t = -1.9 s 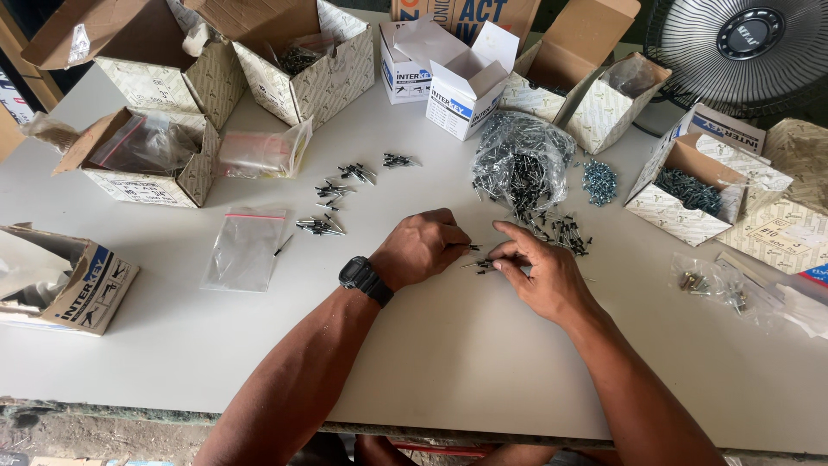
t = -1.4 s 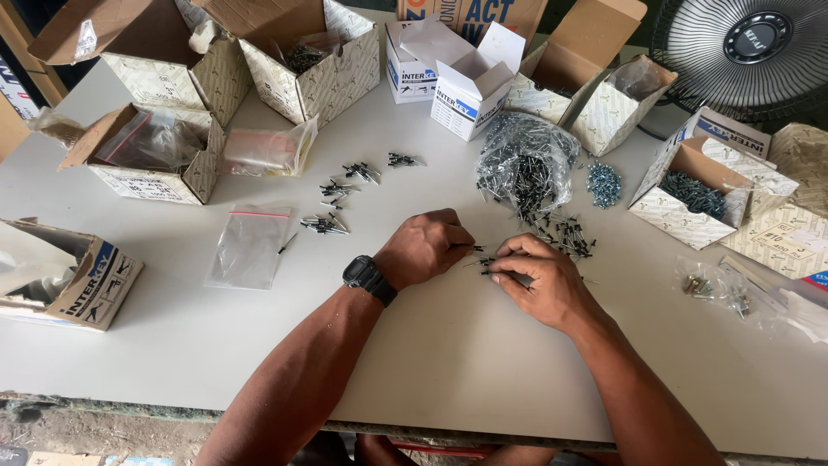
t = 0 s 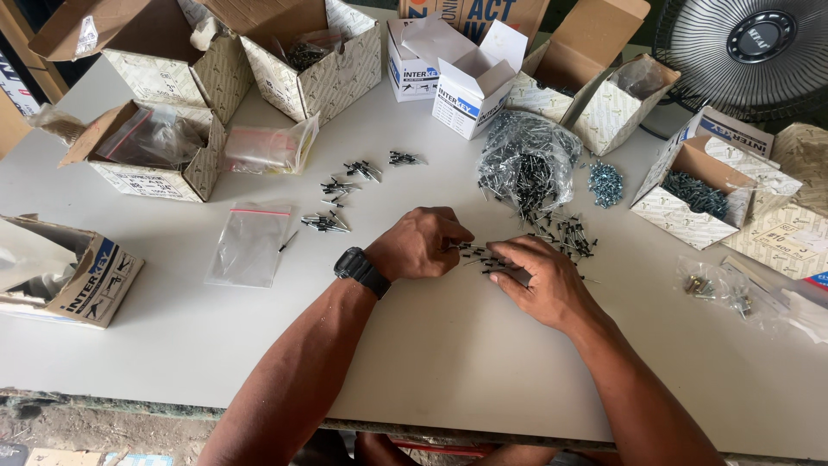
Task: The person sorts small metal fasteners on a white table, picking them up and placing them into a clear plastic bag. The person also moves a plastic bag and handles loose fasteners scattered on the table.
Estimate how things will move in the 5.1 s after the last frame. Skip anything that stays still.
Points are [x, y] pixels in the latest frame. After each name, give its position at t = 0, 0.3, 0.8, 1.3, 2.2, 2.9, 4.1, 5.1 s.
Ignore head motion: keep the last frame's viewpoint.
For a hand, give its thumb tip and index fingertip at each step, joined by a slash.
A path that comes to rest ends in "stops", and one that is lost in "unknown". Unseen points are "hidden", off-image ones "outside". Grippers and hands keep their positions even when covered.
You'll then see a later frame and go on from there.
bunch of black rivets: [486, 259] [485, 259] [484, 258] [486, 257] [487, 259] [485, 257] [481, 255] [335, 240]
left hand: [454, 253]/[468, 250] [450, 250]/[467, 244] [449, 246]/[469, 237] [451, 248]/[470, 238] [452, 246]/[471, 237] [452, 246]/[469, 238] [479, 276]/[472, 252] [329, 252]/[327, 253]
right hand: [497, 275]/[488, 246] [497, 276]/[486, 248] [495, 278]/[489, 250] [497, 276]/[491, 249] [510, 274]/[500, 258] [507, 273]/[496, 253] [491, 269]/[484, 244] [335, 254]/[330, 237]

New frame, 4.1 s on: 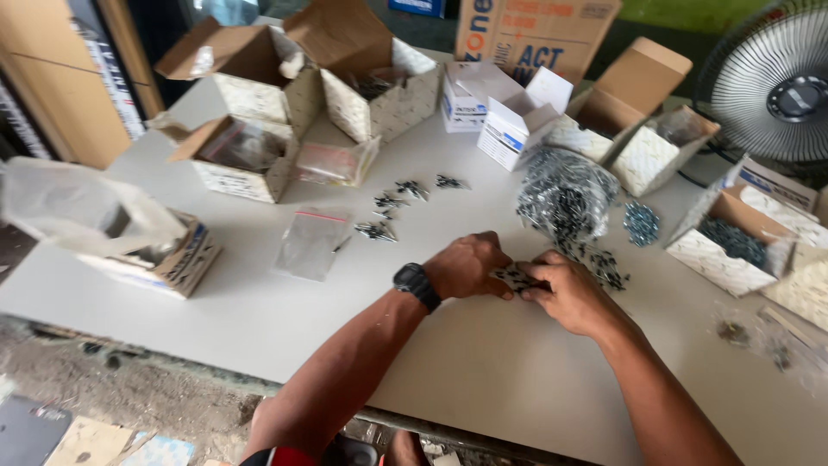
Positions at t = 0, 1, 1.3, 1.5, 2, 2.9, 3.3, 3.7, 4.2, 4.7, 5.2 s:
small clear zip bag with red strip: [310, 243] [310, 243] [310, 243] [310, 243] [304, 217] [341, 210] [391, 180] [401, 183] [404, 191] [395, 182] [302, 154]
bunch of black rivets: [515, 277] [382, 250] [378, 246] [374, 241] [374, 241] [374, 241] hidden hidden hidden hidden [357, 235]
left hand: [512, 296]/[506, 273] [376, 258]/[374, 260] [372, 253]/[370, 256] [325, 222]/[325, 208] [307, 232]/[282, 223] [342, 220]/[335, 219] [411, 226]/[378, 139] [410, 211]/[404, 165] [409, 210]/[412, 162] [401, 205]/[403, 158] [327, 159]/[291, 119]
right hand: [524, 291]/[518, 268] [380, 262]/[377, 247] [376, 256]/[371, 239] [402, 239]/[406, 219] [426, 237]/[459, 201] [375, 237]/[379, 181] [402, 197]/[418, 172] [397, 200]/[405, 190] [432, 182]/[415, 185] [412, 204]/[403, 197] [338, 301]/[329, 240]

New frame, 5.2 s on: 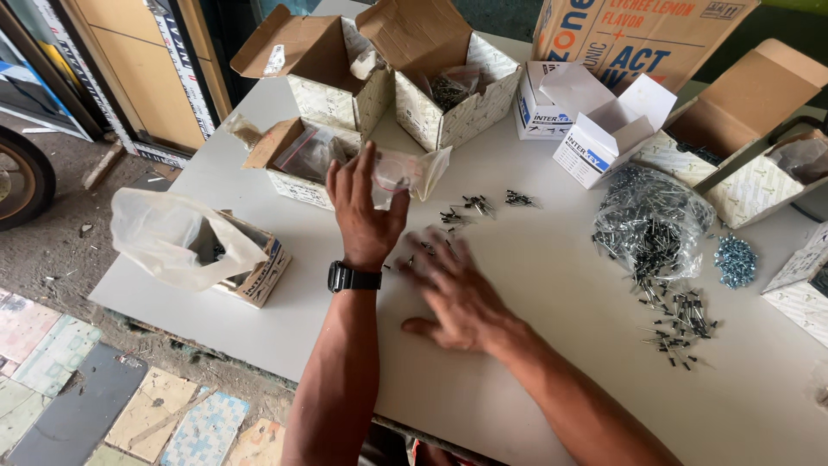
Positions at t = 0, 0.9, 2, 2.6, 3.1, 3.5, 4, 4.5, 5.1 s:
small clear zip bag with red strip: [386, 188] [379, 191] [399, 200] [419, 213] [410, 212] [420, 220] [435, 236] [418, 217] [430, 225]
bunch of black rivets: [424, 254] [461, 223] [465, 224] [472, 242] [475, 238] [462, 242] [478, 246] [465, 244] [467, 244]
left hand: [403, 181]/[373, 143] [412, 198]/[391, 152] [442, 213]/[415, 165] [455, 218]/[428, 173] [453, 216]/[427, 174] [453, 218]/[431, 180] [469, 222]/[450, 204] [436, 191]/[430, 186] [456, 202]/[453, 203]
right hand: [405, 324]/[399, 262] [443, 252]/[455, 194] [454, 217]/[449, 215] [458, 248]/[458, 244] [447, 255]/[476, 193] [450, 256]/[445, 243] [455, 297]/[491, 217] [447, 254]/[451, 219] [443, 264]/[462, 215]

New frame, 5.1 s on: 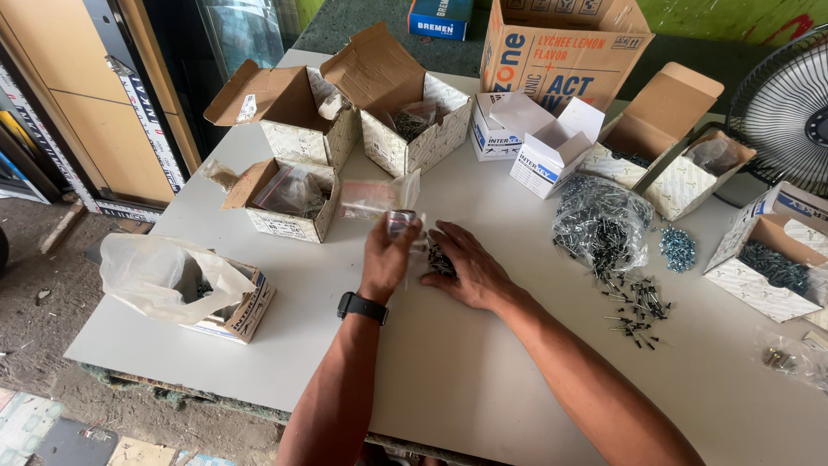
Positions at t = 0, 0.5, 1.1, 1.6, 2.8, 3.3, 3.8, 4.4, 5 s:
small clear zip bag with red strip: [402, 230] [409, 235] [400, 227] [421, 245] [442, 251] [442, 251] [430, 248] [359, 220] [391, 226]
bunch of black rivets: [440, 260] [441, 261] [437, 263] [467, 253] [466, 236] [458, 247] [432, 253] [359, 225] [392, 230]
left hand: [425, 220]/[423, 222] [445, 225]/[413, 217] [412, 239]/[400, 195] [453, 260]/[425, 214] [467, 274]/[443, 230] [464, 273]/[441, 233] [457, 260]/[435, 223] [383, 206]/[357, 199] [423, 224]/[390, 203]
right hand: [420, 280]/[433, 233] [423, 273]/[424, 247] [427, 267]/[434, 263] [463, 216]/[463, 234] [490, 190]/[478, 211] [507, 185]/[469, 199] [516, 186]/[464, 181] [397, 281]/[433, 225] [431, 262]/[427, 262]

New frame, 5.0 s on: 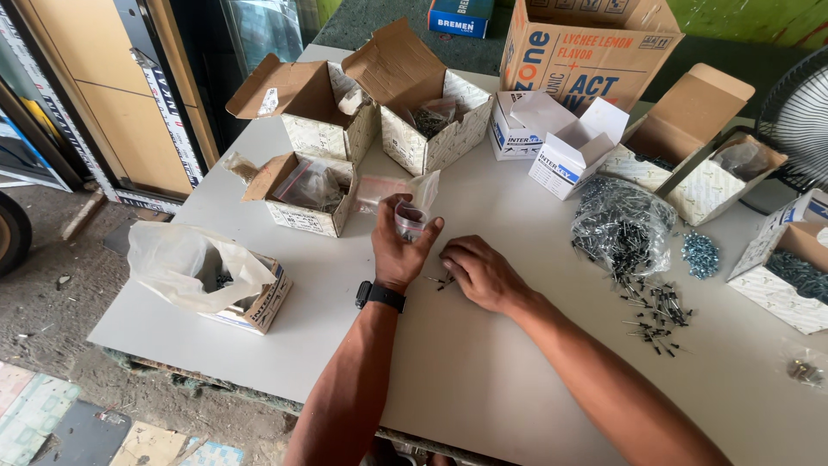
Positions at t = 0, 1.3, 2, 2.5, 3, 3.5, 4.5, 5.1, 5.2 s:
small clear zip bag with red strip: [409, 223] [453, 247] [456, 248] [415, 220] [396, 218] [397, 219] [394, 216] [452, 244] [462, 251]
bunch of black rivets: [409, 227] [453, 251] [456, 252] [414, 224] [396, 222] [396, 223] [393, 220] [452, 248] [462, 255]
left hand: [441, 221]/[408, 200] [472, 263]/[458, 224] [476, 264]/[458, 227] [442, 222]/[422, 204] [425, 211]/[399, 197] [425, 212]/[399, 199] [422, 213]/[401, 201] [479, 258]/[458, 221] [486, 267]/[469, 229]
right hand: [446, 260]/[443, 259] [490, 242]/[490, 231] [471, 240]/[462, 224] [454, 342]/[502, 267] [421, 288]/[416, 285] [422, 319]/[424, 306] [452, 308]/[453, 309] [490, 304]/[468, 289] [499, 309]/[477, 295]

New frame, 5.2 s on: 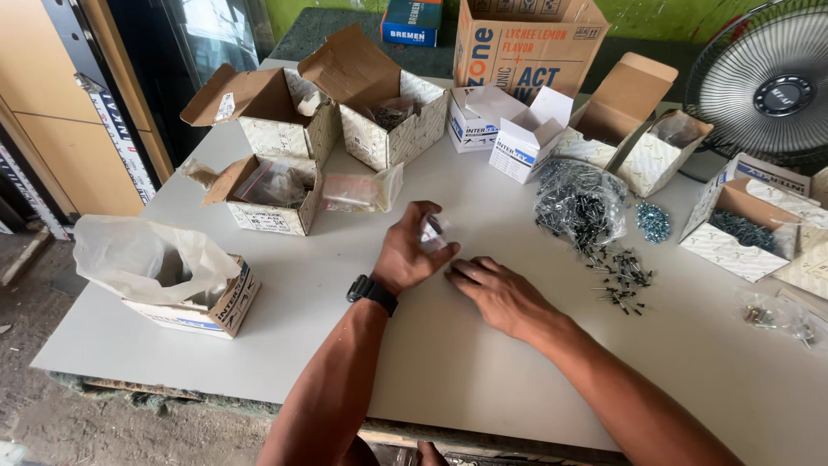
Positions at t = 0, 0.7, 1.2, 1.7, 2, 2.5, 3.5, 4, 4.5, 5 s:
small clear zip bag with red strip: [431, 234] [473, 233] [480, 243] [445, 220] [441, 221] [451, 224] [461, 230] [468, 238] [440, 219] [444, 222]
bunch of black rivets: [431, 238] [472, 237] [479, 246] [443, 225] [439, 225] [450, 227] [460, 235] [468, 242] [439, 222] [443, 226]
left hand: [456, 247]/[435, 212] [491, 255]/[478, 220] [498, 263]/[484, 224] [471, 229]/[451, 205] [469, 228]/[448, 204] [477, 234]/[457, 208] [484, 243]/[466, 213] [490, 255]/[475, 219] [463, 224]/[442, 200] [465, 230]/[446, 205]
right hand: [473, 290]/[451, 279] [506, 240]/[506, 228] [503, 237]/[496, 214] [474, 278]/[473, 248] [486, 281]/[476, 271] [493, 279]/[487, 270] [513, 292]/[514, 290] [488, 233]/[483, 229] [474, 247]/[480, 236] [475, 252]/[480, 247]

